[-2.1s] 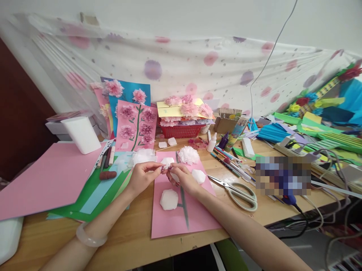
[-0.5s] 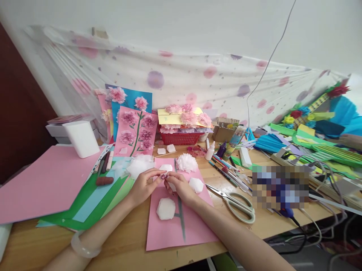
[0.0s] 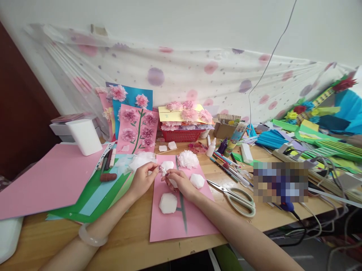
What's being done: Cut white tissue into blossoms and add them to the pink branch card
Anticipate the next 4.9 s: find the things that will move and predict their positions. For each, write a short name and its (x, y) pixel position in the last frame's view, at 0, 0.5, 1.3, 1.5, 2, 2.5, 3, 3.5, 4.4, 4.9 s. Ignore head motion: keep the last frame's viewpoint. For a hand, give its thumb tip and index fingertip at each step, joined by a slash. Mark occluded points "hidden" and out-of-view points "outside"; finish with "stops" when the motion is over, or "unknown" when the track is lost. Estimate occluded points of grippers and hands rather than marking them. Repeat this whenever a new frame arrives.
small stack of white tissue squares: (172, 181) (167, 176) (171, 177) (173, 175) (172, 174) (174, 177) (174, 178) (169, 173) (172, 173) (174, 174)
thin white tissue square: hidden hidden hidden hidden hidden hidden hidden hidden (159, 170) (142, 161)
left hand: (159, 168)/(161, 171) (160, 172)/(159, 173) (157, 167)/(157, 164) (151, 162)/(150, 160) (158, 166)/(158, 162) (164, 170)/(164, 166) (163, 172)/(162, 173) (164, 173)/(162, 171) (157, 166)/(159, 166) (149, 161)/(147, 155)
right hand: (168, 177)/(165, 180) (168, 177)/(166, 178) (170, 177)/(170, 177) (171, 174)/(172, 174) (167, 170)/(171, 174) (170, 171)/(171, 176) (169, 171)/(172, 177) (169, 174)/(168, 175) (164, 174)/(167, 176) (176, 160)/(168, 166)

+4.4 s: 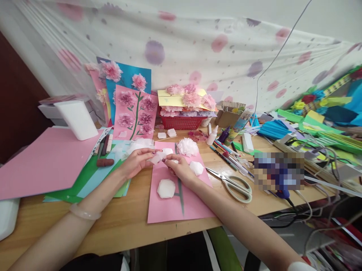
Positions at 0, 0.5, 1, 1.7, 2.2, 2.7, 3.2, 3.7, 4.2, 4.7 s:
small stack of white tissue squares: (171, 160) (173, 162) (170, 164) (170, 164) (171, 162) (172, 162) (171, 165) (173, 166) (174, 167) (174, 172)
thin white tissue square: (157, 157) (140, 148) hidden hidden hidden hidden hidden hidden hidden hidden
left hand: (156, 154)/(157, 154) (147, 148)/(146, 142) (167, 165)/(170, 166) (164, 163)/(162, 158) (164, 164)/(164, 154) (166, 164)/(166, 167) (164, 157)/(161, 160) (159, 155)/(151, 149) (158, 152)/(150, 146) (173, 168)/(174, 158)
right hand: (163, 162)/(166, 163) (175, 148)/(167, 154) (177, 147)/(165, 154) (175, 149)/(167, 154) (174, 149)/(166, 153) (177, 146)/(166, 152) (169, 162)/(165, 155) (169, 162)/(166, 157) (168, 156)/(165, 157) (165, 155)/(165, 161)

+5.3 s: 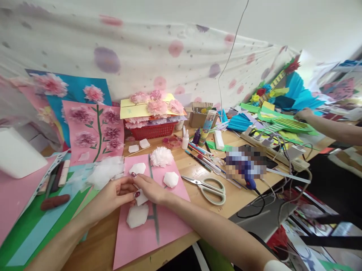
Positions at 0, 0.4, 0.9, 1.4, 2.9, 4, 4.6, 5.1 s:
small stack of white tissue squares: (141, 197) (134, 183) (130, 181) (129, 182) (125, 179) (138, 187) (138, 189) (135, 195)
left hand: (140, 193)/(140, 184) (131, 181)/(127, 171) (123, 181)/(120, 177) (125, 185)/(120, 180) (121, 178)/(116, 173) (131, 182)/(125, 180) (114, 175)/(113, 168) (121, 204)/(127, 192)
right hand: (130, 175)/(130, 185) (135, 174)/(138, 183) (197, 238)/(217, 236) (259, 168)/(266, 167) (288, 263)/(288, 262) (139, 171)/(129, 177) (137, 186)/(125, 181) (133, 197)/(126, 182)

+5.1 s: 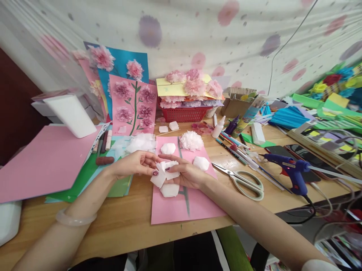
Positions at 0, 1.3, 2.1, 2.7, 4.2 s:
small stack of white tissue squares: (170, 170) (164, 158) (175, 165) stops
left hand: (159, 175)/(163, 166) (164, 152)/(160, 147) (167, 158)/(168, 158) (168, 157)/(168, 159) (166, 160)/(165, 162)
right hand: (168, 171)/(161, 157) (166, 158)/(172, 162) (175, 147)/(164, 152) (175, 148)/(165, 151) (172, 160)/(167, 152)

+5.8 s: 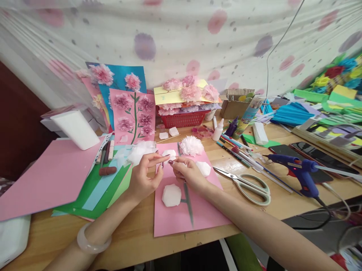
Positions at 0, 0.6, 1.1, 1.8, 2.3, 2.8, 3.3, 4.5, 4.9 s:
small stack of white tissue squares: (171, 161) (165, 166) (165, 168) (166, 171) (160, 169) stops
thin white tissue square: hidden hidden hidden hidden hidden hidden hidden (155, 166) (140, 159)
left hand: (160, 168)/(160, 158) (157, 173)/(153, 167) (159, 171)/(157, 172) (161, 177)/(156, 180) (154, 167)/(148, 165) (157, 171)/(151, 167) (157, 170)/(150, 164) (151, 164)/(144, 161) (139, 153)/(131, 152)
right hand: (169, 162)/(173, 167) (164, 169)/(166, 174) (164, 172)/(165, 178) (166, 168)/(171, 179) (164, 170)/(167, 181) (163, 171)/(168, 181) (164, 174)/(170, 182) (165, 168)/(168, 178) (166, 167)/(170, 175)

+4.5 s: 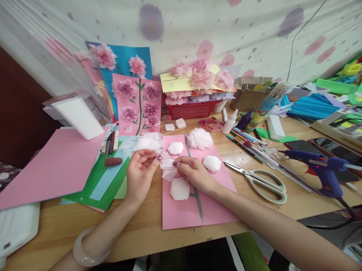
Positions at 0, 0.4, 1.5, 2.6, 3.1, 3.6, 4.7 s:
small stack of white tissue squares: (169, 163) (171, 164) (173, 163) (171, 162) (174, 162) (172, 164) (177, 168)
thin white tissue square: (163, 159) (147, 151) hidden hidden hidden hidden hidden
left hand: (160, 157)/(151, 154) (146, 145)/(138, 143) (167, 166)/(165, 169) (143, 145)/(141, 141) (169, 165)/(170, 165) (170, 167)/(165, 169) (154, 148)/(153, 146)
right hand: (174, 162)/(177, 172) (175, 161)/(179, 169) (176, 164)/(175, 169) (173, 161)/(179, 167) (177, 161)/(181, 170) (174, 164)/(175, 169) (173, 167)/(170, 170)

